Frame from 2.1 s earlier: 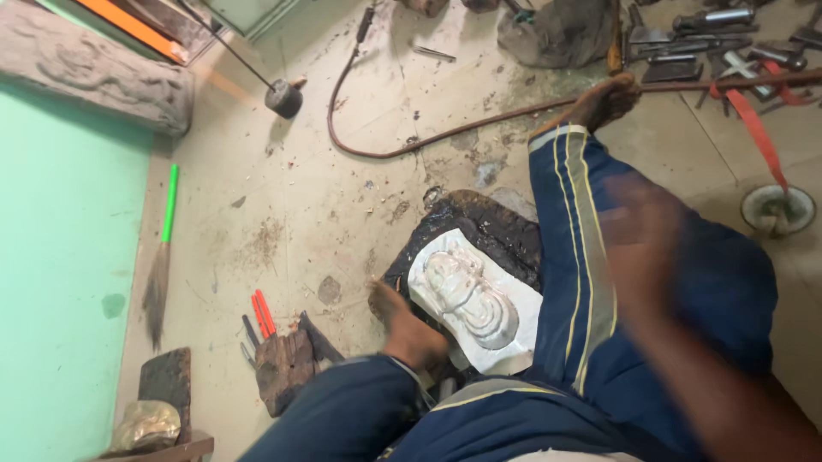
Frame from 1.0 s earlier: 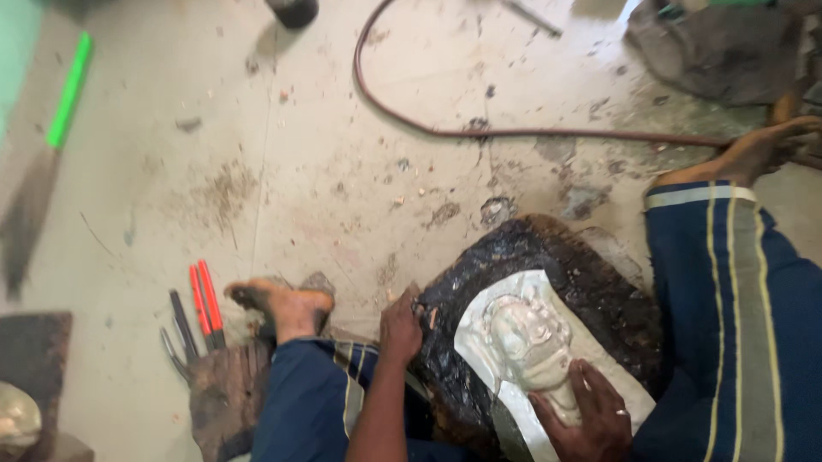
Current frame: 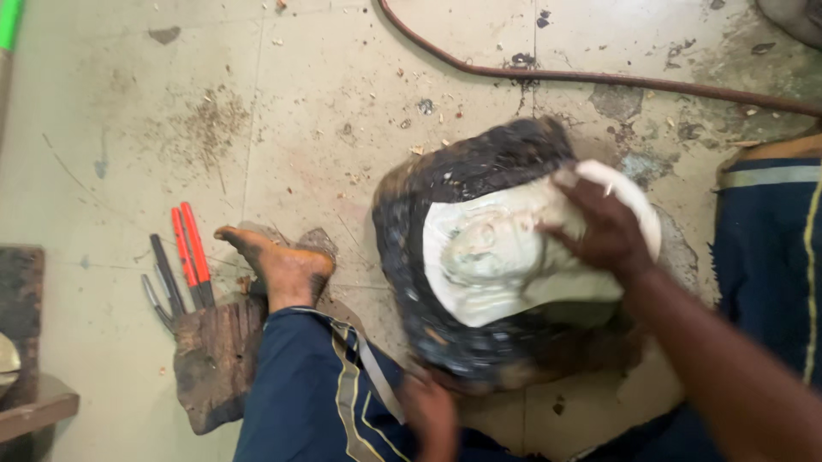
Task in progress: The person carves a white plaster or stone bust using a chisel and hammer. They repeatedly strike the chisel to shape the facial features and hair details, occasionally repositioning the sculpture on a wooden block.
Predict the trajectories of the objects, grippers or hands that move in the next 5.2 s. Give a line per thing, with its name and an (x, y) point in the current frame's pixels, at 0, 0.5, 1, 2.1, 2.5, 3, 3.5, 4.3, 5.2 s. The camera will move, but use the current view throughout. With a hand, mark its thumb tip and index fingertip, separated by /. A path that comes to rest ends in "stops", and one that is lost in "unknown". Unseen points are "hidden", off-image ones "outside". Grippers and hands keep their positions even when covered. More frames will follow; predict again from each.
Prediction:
white embossed face relief: (527, 249) (527, 210) (545, 244) (523, 273) (537, 264) (546, 249) (564, 227) (556, 234) (562, 243)
dark pitch-covered wooden block: (507, 263) (529, 250) (550, 272) (558, 289) (555, 287) (553, 286) (540, 301) stops
small metal chisel: (388, 265) (373, 258) (450, 368) (462, 394) (429, 354) (414, 352) (489, 328) (502, 327) (425, 331)
left hand: (388, 343)/(374, 328) (381, 258)/(361, 241) (455, 364)/(436, 348) (466, 393)/(462, 397) (437, 350)/(439, 354) (423, 344)/(420, 325) (495, 333)/(500, 321) (506, 332)/(493, 316) (429, 332)/(433, 311)
right hand: (545, 215)/(566, 176) (513, 165)/(559, 124) (514, 230)/(520, 174) (490, 269)/(492, 190) (710, 300)/(737, 248) (709, 303)/(748, 259) (661, 314)/(682, 292) (647, 313)/(650, 306) (659, 327)/(657, 317)

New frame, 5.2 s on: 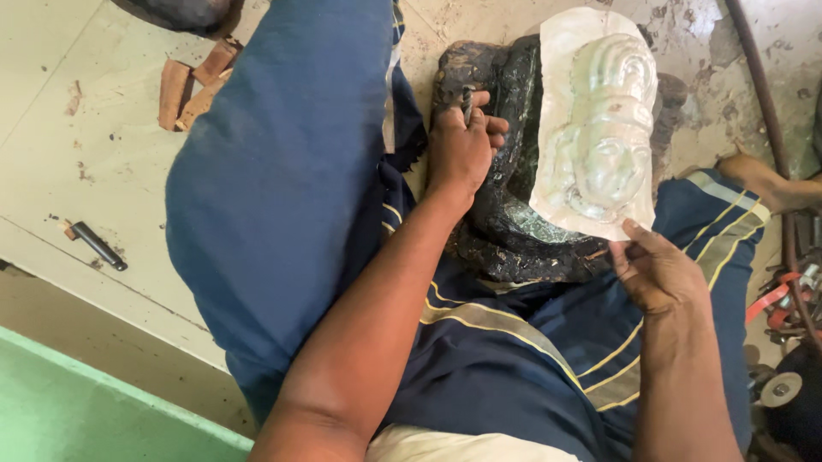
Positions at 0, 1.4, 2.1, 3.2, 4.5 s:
white embossed face relief: (598, 128) (598, 118) (598, 111) (555, 112) (560, 131)
small metal chisel: (467, 107) (456, 121) hidden hidden hidden
wooden-handled hammer: hidden hidden hidden outside (663, 404)
left hand: (479, 107)/(487, 94) (475, 120)/(482, 110) (590, 199)/(619, 172) (521, 190)/(558, 163) (406, 209)/(436, 181)
right hand: (630, 223)/(629, 218) (637, 217)/(645, 233) (608, 223)/(617, 247) (746, 448)/(739, 445) (620, 412)/(632, 405)

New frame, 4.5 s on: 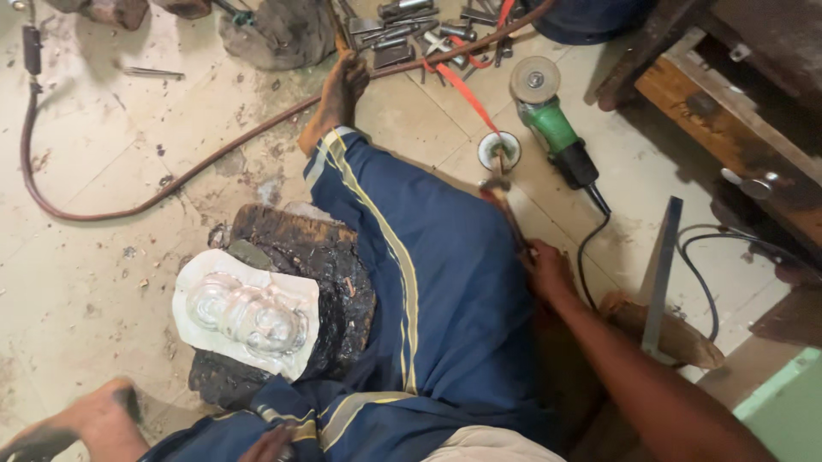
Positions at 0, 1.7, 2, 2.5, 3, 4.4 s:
small metal chisel: hidden (284, 309) (287, 307) (239, 256) (260, 261) (264, 264)
wooden-handled hammer: (512, 225) hidden (330, 227) (292, 247) (297, 235) (327, 185)
left hand: (273, 433)/(270, 396) (284, 326)/(284, 311) (284, 325)/(277, 304) (245, 255)/(249, 251) (273, 263)/(266, 262) (273, 271)/(269, 266)

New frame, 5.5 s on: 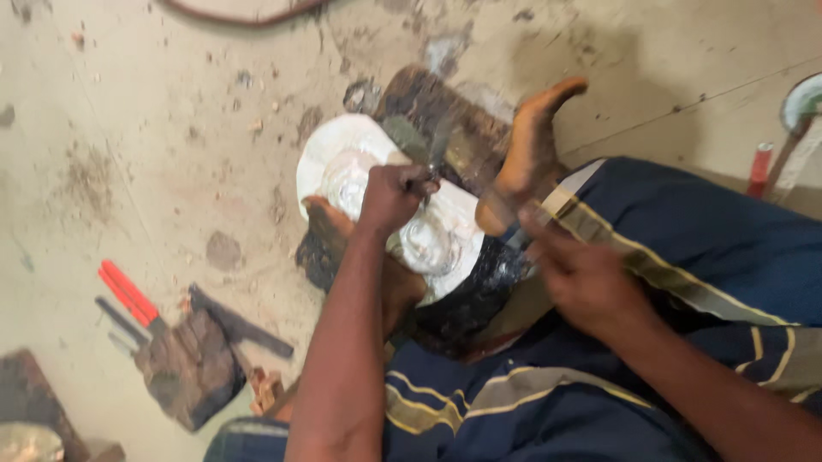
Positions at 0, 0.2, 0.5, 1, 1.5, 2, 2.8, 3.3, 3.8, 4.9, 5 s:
small metal chisel: (421, 180) (427, 185) (426, 188) (426, 194) (433, 194) (438, 192) (439, 186) (436, 189) (442, 189) (439, 198) (443, 204)
wooden-handled hammer: (498, 199) (567, 147) (574, 149) (498, 213) (611, 140) (507, 220) (599, 153) (505, 216) (649, 153) (508, 228) (545, 213)
left hand: (430, 187)/(433, 181) (427, 191)/(436, 183) (428, 192)/(436, 186) (424, 192)/(440, 184) (427, 196)/(437, 191) (439, 188)/(447, 185) (446, 194)/(446, 182) (449, 194)/(446, 183) (449, 202)/(446, 190) stops
right hand: (554, 240)/(558, 191) (561, 232)/(565, 187) (569, 236)/(571, 194) (564, 248)/(567, 202) (569, 240)/(581, 195) (551, 268)/(556, 224) (563, 249)/(584, 201) (549, 252)/(554, 208) (579, 252)/(596, 201) (549, 265)/(553, 227) (549, 265)/(556, 227)

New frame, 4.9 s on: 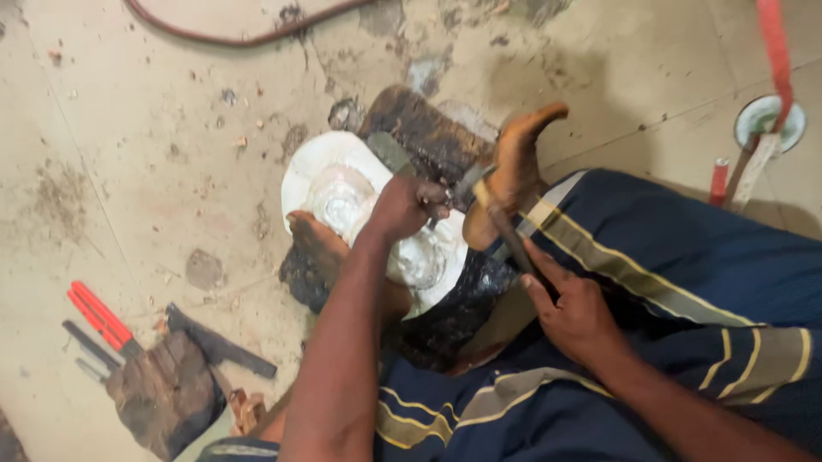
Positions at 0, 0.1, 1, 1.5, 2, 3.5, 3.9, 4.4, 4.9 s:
small metal chisel: (437, 203) (440, 209) (436, 196) (437, 194) (439, 197) (450, 194) (443, 188) (465, 191) (453, 197)
wooden-handled hammer: (506, 231) (541, 216) (525, 212) (562, 190) (505, 224) (584, 176) (573, 180) (601, 170) (527, 216)
left hand: (450, 208)/(444, 198) (450, 208)/(443, 198) (450, 201)/(446, 192) (447, 204)/(447, 194) (452, 200)/(448, 194) (441, 212)/(451, 206) (459, 197)/(450, 191) (470, 206)/(457, 200) (467, 201)/(455, 198)
right hand: (546, 266)/(549, 230) (546, 267)/(552, 230) (541, 260)/(548, 216) (550, 254)/(560, 206) (542, 255)/(546, 213) (557, 264)/(564, 227) (566, 257)/(586, 208) (565, 245)/(576, 204) (552, 246)/(560, 198)

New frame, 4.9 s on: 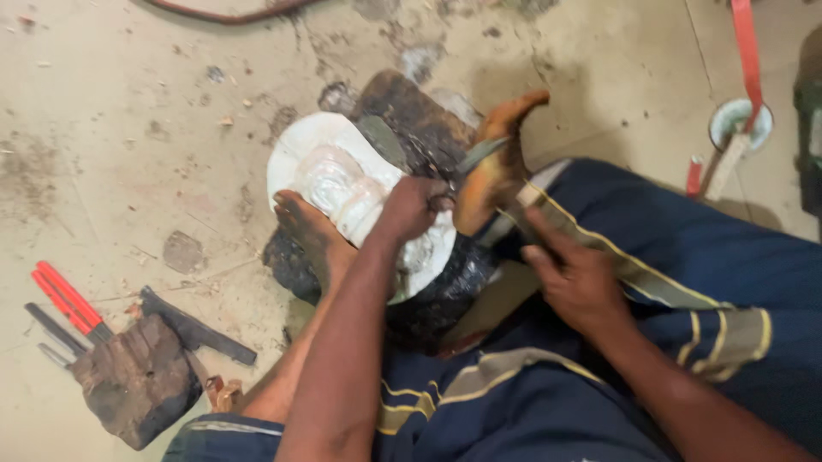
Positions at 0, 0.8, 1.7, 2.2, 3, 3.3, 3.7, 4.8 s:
small metal chisel: (443, 195) (448, 196) (399, 171) (419, 191) (419, 203) (415, 203) (414, 183) (419, 183)
wooden-handled hammer: (516, 212) (643, 155) (533, 203) (527, 191) (485, 228) (481, 228) (535, 201) (523, 184)
left hand: (457, 199)/(445, 196) (447, 214)/(448, 209) (409, 188)/(416, 180) (420, 201)/(425, 191) (421, 200)/(430, 188) (421, 199)/(426, 188) (418, 191)/(423, 185) (416, 197)/(422, 182)
right hand: (540, 241)/(548, 194) (571, 242)/(573, 221) (537, 262)/(547, 219) (525, 253)/(539, 228) (510, 273)/(509, 222) (513, 274)/(512, 222) (531, 263)/(539, 219) (527, 253)/(527, 204)

